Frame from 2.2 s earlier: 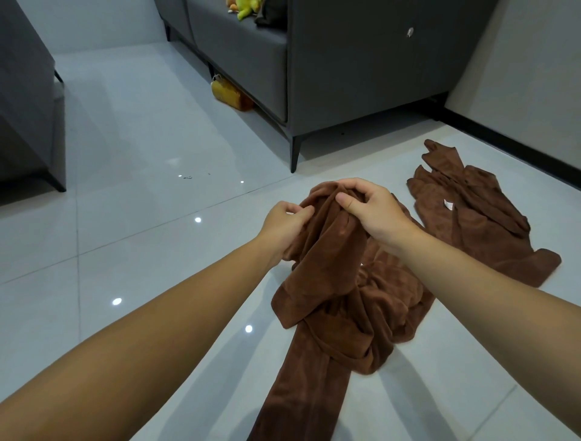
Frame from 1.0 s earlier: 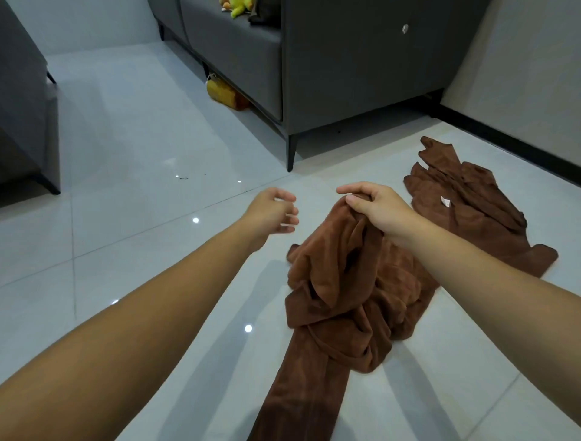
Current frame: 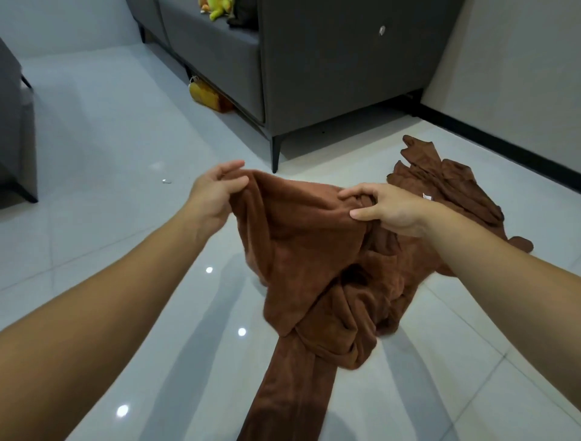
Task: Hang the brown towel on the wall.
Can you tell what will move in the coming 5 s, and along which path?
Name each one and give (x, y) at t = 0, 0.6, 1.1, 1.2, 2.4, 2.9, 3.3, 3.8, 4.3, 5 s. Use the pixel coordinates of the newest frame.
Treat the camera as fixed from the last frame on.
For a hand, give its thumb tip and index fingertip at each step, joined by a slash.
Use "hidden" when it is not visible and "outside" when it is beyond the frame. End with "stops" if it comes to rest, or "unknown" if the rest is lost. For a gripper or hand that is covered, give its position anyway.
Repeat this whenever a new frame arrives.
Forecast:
brown towel: (300, 241) (268, 212) (281, 209) (282, 207) hidden hidden hidden hidden hidden hidden
left hand: (246, 184)/(245, 166) (183, 162)/(188, 147) (174, 151)/(172, 124) (180, 148)/(175, 121) unknown
right hand: (349, 216)/(335, 200) (355, 149)/(347, 139) (368, 131)/(365, 126) (369, 129)/(368, 114) unknown

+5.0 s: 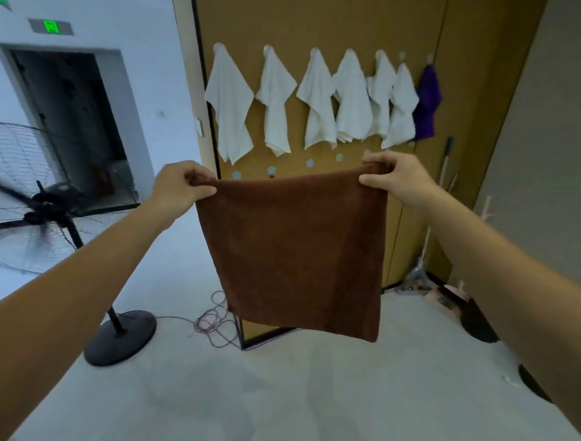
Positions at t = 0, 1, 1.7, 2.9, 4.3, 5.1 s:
brown towel: (298, 250) (330, 185) (364, 166) (343, 178) (320, 183) (319, 189)
left hand: (214, 191)/(214, 179) (294, 151)/(291, 152) (324, 148)/(321, 145) (320, 165)/(319, 162) (302, 176)/(308, 167) (311, 177)/(307, 172)
right hand: (359, 177)/(360, 159) (367, 148)/(368, 150) (384, 141)/(392, 140) (356, 158)/(352, 157) (324, 167)/(316, 166) (315, 178)/(314, 171)

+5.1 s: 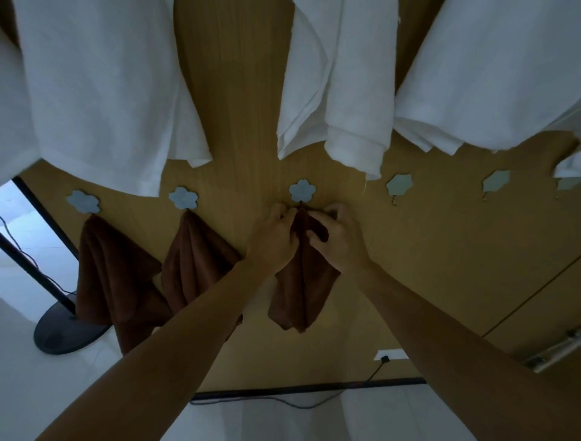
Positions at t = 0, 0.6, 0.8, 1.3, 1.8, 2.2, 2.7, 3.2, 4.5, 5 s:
brown towel: (302, 273) (297, 281) (294, 283) (294, 314) (294, 314) (294, 314) hidden hidden hidden hidden
left hand: (294, 230)/(293, 211) (297, 242)/(287, 216) (290, 250)/(279, 218) (263, 269)/(240, 215) outside unknown
right hand: (307, 233)/(309, 212) (304, 242)/(314, 208) (303, 249)/(317, 209) (286, 269)/(297, 211) outside/(51, 341) unknown

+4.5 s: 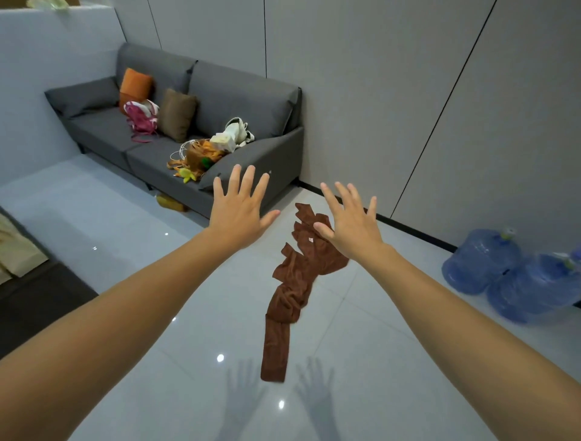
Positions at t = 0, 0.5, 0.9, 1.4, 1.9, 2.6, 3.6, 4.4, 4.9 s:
brown towel: (283, 314) (283, 314) (283, 314) (283, 314) (283, 314) (284, 312) (296, 286) (294, 286) (300, 285)
left hand: (279, 206)/(265, 169) (278, 178)/(264, 156) (269, 191)/(259, 174) (277, 251)/(271, 238) (285, 281)/(282, 269) (285, 301)/(286, 298) (297, 260)/(294, 263) (303, 265)/(302, 266) (307, 273)/(314, 266)
right hand: (315, 219)/(325, 181) (309, 195)/(314, 170) (290, 210)/(296, 191) (286, 262)/(291, 248) (288, 284)/(294, 272) (292, 291)/(297, 281) (308, 268)/(306, 268) (304, 269)/(304, 267) (320, 261)/(318, 264)

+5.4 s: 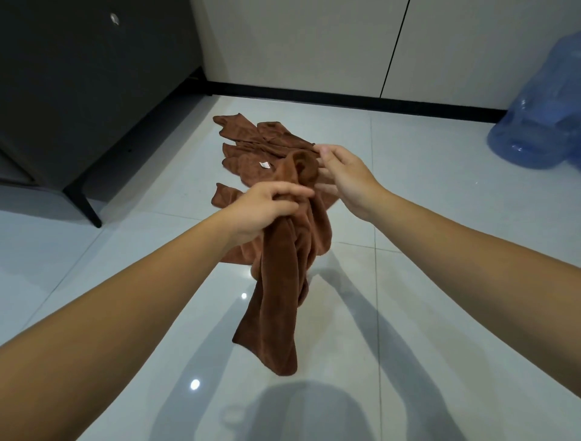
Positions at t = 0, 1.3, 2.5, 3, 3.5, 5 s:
brown towel: (289, 246) (299, 169) hidden hidden hidden hidden
left hand: (296, 207)/(313, 195) (227, 122)/(231, 91) unknown
right hand: (323, 146)/(311, 149) (332, 142)/(325, 142) unknown

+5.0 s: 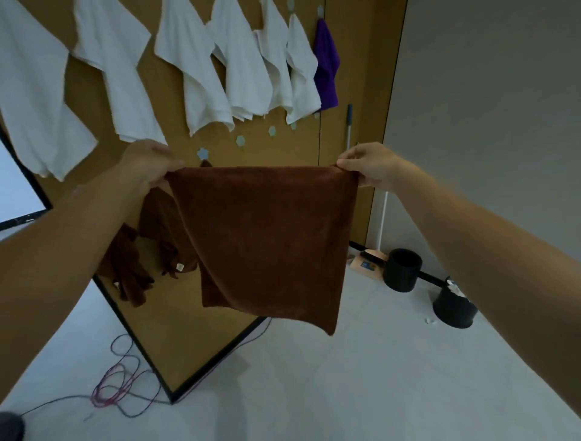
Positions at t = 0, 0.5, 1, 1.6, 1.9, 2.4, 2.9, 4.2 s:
brown towel: (271, 241) (317, 183) (311, 176) (299, 166) (295, 164) (282, 164) (263, 168) (257, 176)
left hand: (184, 162)/(177, 155) (255, 154)/(254, 148) (258, 145)/(258, 145) (257, 152)/(266, 152) (266, 153)/(264, 152) (259, 152)/(258, 151) (237, 154)/(241, 150) (246, 162)/(239, 156)
right hand: (337, 166)/(336, 164) (354, 141)/(353, 142) (335, 130)/(338, 134) (311, 136)/(304, 142) (295, 143)/(294, 143) (277, 141)/(271, 145) (259, 146)/(253, 146) (253, 156)/(247, 156)

